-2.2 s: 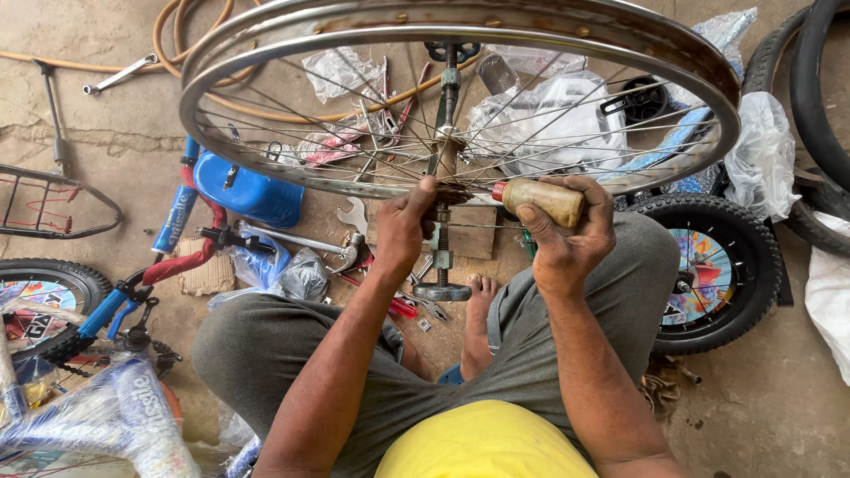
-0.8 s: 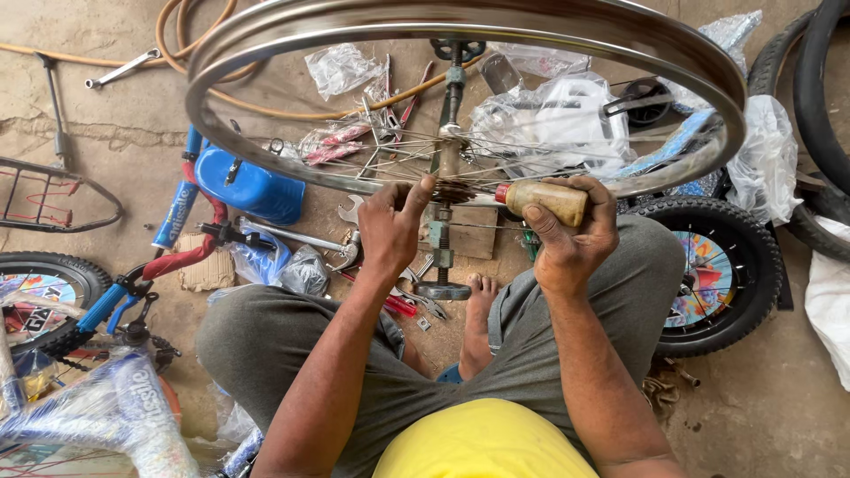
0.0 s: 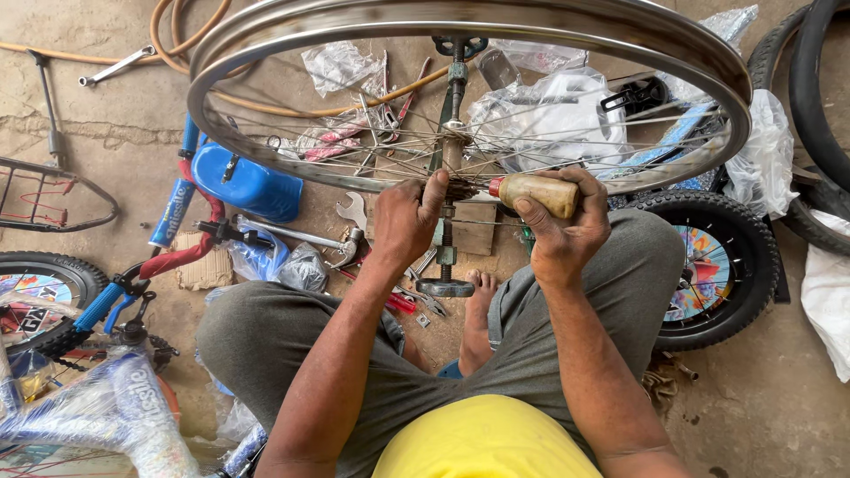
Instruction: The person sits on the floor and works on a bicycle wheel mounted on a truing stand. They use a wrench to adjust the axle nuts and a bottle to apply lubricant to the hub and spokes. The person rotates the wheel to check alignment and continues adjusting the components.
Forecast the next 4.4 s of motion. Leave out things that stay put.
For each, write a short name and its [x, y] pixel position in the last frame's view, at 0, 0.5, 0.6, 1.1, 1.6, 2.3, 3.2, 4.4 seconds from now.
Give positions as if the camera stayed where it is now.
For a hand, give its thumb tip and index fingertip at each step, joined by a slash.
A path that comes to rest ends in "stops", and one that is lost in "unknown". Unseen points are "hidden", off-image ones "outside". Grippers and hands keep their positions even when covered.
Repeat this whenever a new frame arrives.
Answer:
oil bottle with red cap: [537, 194] [535, 198] [535, 198] [537, 197] [536, 198] [535, 212] stops
left hand: [444, 175]/[423, 211] [442, 178]/[418, 215] [436, 178]/[421, 220] [421, 175]/[430, 210] [416, 177]/[428, 215] [414, 177]/[445, 198] [427, 172]/[442, 209] [410, 176]/[452, 193]
right hand: [522, 200]/[560, 175] [519, 207]/[557, 181] [519, 208]/[557, 181] [520, 205]/[557, 180] [521, 204]/[558, 179] [518, 221]/[558, 193] [514, 218]/[550, 191] [510, 215]/[548, 188]

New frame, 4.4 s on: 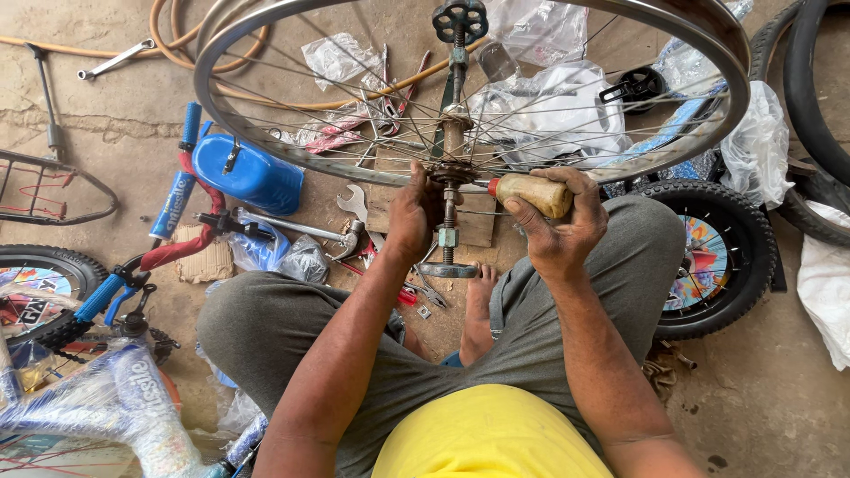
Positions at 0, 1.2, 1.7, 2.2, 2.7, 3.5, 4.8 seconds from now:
silver spoked bicycle wheel: [460, 98] [436, 89] [432, 87] [453, 94] [455, 96] [448, 93] [455, 92]
oil bottle with red cap: [531, 195] [562, 189] [555, 186] [536, 182] [537, 173] [552, 176] [539, 178]
left hand: [410, 164]/[452, 182] [453, 166]/[406, 191] [424, 152]/[413, 177] [465, 159]/[431, 201] [447, 146]/[462, 167] [471, 160]/[420, 194] [458, 154]/[450, 184]
right hand: [511, 199]/[548, 173] [562, 197]/[591, 166] [568, 191]/[572, 156] [556, 181]/[551, 148] [555, 175]/[553, 142] [569, 180]/[568, 145] [558, 179]/[556, 146]

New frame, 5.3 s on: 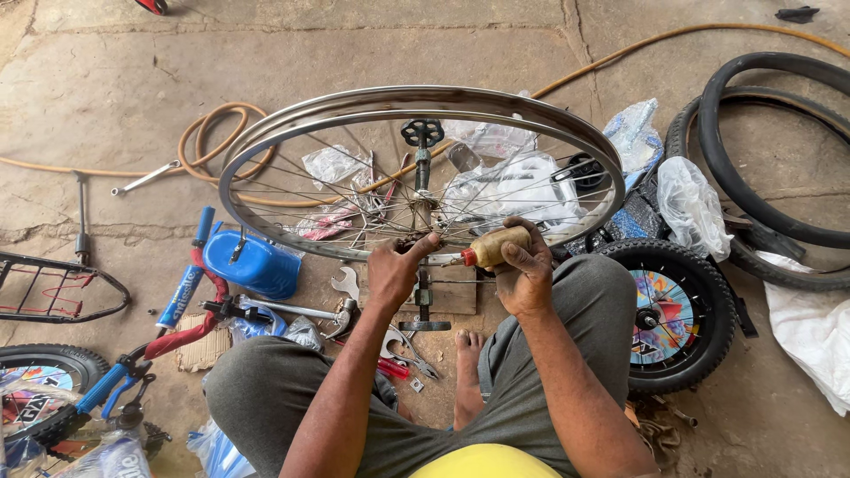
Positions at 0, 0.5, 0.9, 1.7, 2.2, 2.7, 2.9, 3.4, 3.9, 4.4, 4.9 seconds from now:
oil bottle with red cap: [498, 247] [503, 245] [506, 241] [501, 242] [500, 243] [501, 244] [501, 243] [503, 243] [502, 246] [520, 230] [516, 238]
left hand: [433, 239]/[412, 268] [426, 235]/[427, 260] [451, 235]/[412, 266] [437, 231]/[408, 264] [431, 225]/[424, 262] [418, 226]/[406, 256] [432, 235]/[409, 260] [419, 235]/[408, 256] [406, 235]/[424, 253] [424, 236]/[417, 265] [433, 232]/[417, 270]
right hand: [510, 245]/[509, 221] [520, 242]/[511, 222] [521, 239]/[514, 216] [516, 240]/[508, 215] [513, 238]/[507, 217] [516, 240]/[508, 218] [516, 240]/[510, 217] [517, 241]/[510, 218] [518, 242]/[511, 218] [541, 236]/[537, 217] [484, 261]/[502, 220]

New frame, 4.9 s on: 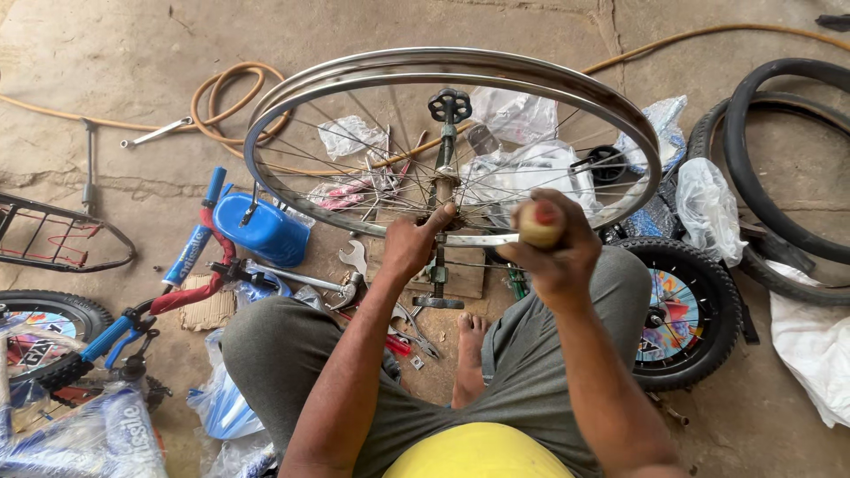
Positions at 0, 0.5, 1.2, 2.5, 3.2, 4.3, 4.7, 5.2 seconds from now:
oil bottle with red cap: [541, 222] [500, 204] [503, 254] [490, 253] [488, 251] [505, 242] [512, 241] [514, 239]
left hand: [449, 211]/[428, 249] [439, 209]/[447, 229] [420, 213]/[421, 244] [463, 223]/[417, 232] [467, 225]/[420, 254] [467, 223]/[419, 246] [457, 214]/[422, 246] [444, 213]/[427, 239]
right hand: [506, 242]/[528, 203] [483, 202]/[503, 181] [475, 261]/[494, 246] [462, 265]/[481, 249] [460, 263]/[479, 246] [479, 249]/[499, 234] stops

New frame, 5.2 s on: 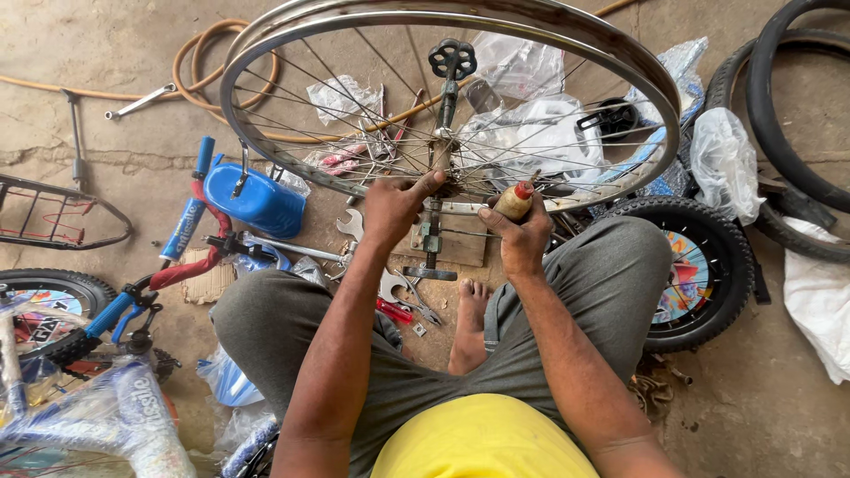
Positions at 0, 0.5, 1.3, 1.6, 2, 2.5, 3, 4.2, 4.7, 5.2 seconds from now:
silver spoked bicycle wheel: [445, 122] [447, 124] [449, 122] [449, 122] [450, 120] [452, 122] [455, 120] [449, 120] [428, 88] [405, 140]
oil bottle with red cap: [514, 202] [541, 181] [481, 237] [475, 239] [499, 223] [485, 222] [485, 223] [741, 185] [648, 114] [506, 133]
green truing stand with wooden base: [434, 230] [434, 230] [434, 230] [434, 230] [434, 230] [434, 230] [434, 230] [434, 230] [419, 202] [379, 210]
left hand: [439, 176]/[423, 205] [423, 170]/[443, 198] [406, 174]/[450, 189] [408, 173]/[450, 189] [412, 172]/[454, 194] [418, 172]/[455, 192] [420, 172]/[457, 191] [396, 202]/[401, 210] [358, 185]/[354, 175] [266, 156]/[266, 155]
right hand: [484, 210]/[504, 195] [504, 175]/[535, 155] [464, 257]/[476, 225] [459, 258]/[469, 224] [478, 244]/[501, 203] [468, 239]/[492, 198] [471, 238]/[493, 201] [693, 185]/[742, 156] [646, 97]/[630, 98] [497, 150]/[508, 115]

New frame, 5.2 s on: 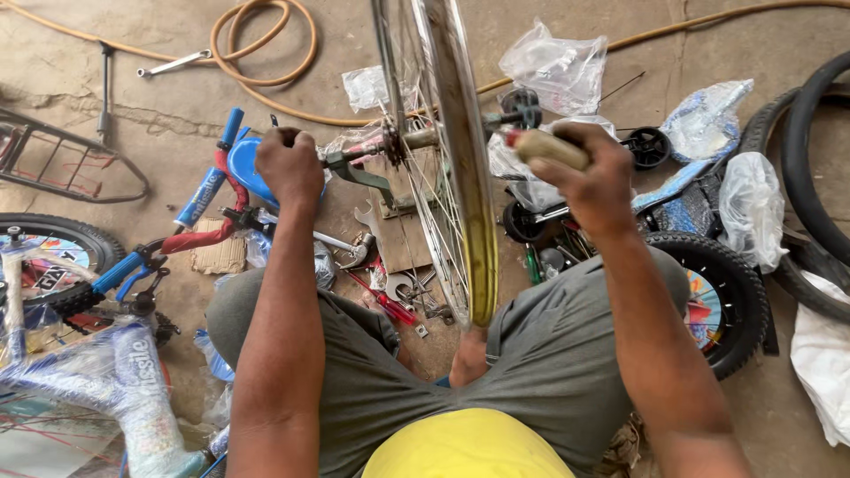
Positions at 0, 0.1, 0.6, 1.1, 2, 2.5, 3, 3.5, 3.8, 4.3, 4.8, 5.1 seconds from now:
silver spoked bicycle wheel: [436, 139] [428, 139] [391, 160] [390, 164] [400, 156] [401, 152] [410, 146] [365, 125] [359, 123] [354, 130] [421, 153] [443, 141]
oil bottle with red cap: [547, 149] [526, 136] [509, 132] [514, 124] [513, 125] [512, 126] [517, 125] [803, 333] [770, 436] [705, 452] [706, 445] hidden
green truing stand with wooden base: [401, 206] [402, 204] [441, 204] [445, 204] [447, 197] [446, 195] [443, 199] [456, 203] [456, 199] [443, 202] [440, 200] [420, 197]
left hand: [298, 136]/[297, 135] [300, 133]/[295, 132] [384, 156]/[370, 137] [386, 154]/[370, 144] [382, 144]/[373, 136] [384, 141]/[370, 135] [348, 129]/[353, 122] [339, 143]/[358, 151] [340, 150]/[355, 149] [393, 193]/[396, 197] [410, 176]/[431, 185] [428, 181]/[430, 192]
right hand: [536, 164]/[553, 130] [508, 151]/[529, 118] [478, 160]/[503, 130] [482, 149]/[504, 127] [483, 143]/[504, 128] [483, 141]/[504, 126] [490, 128]/[512, 112] [744, 341]/[792, 315] [743, 414]/[774, 429] [690, 441]/[711, 454] [691, 317]/[695, 317] [570, 115]/[579, 105]

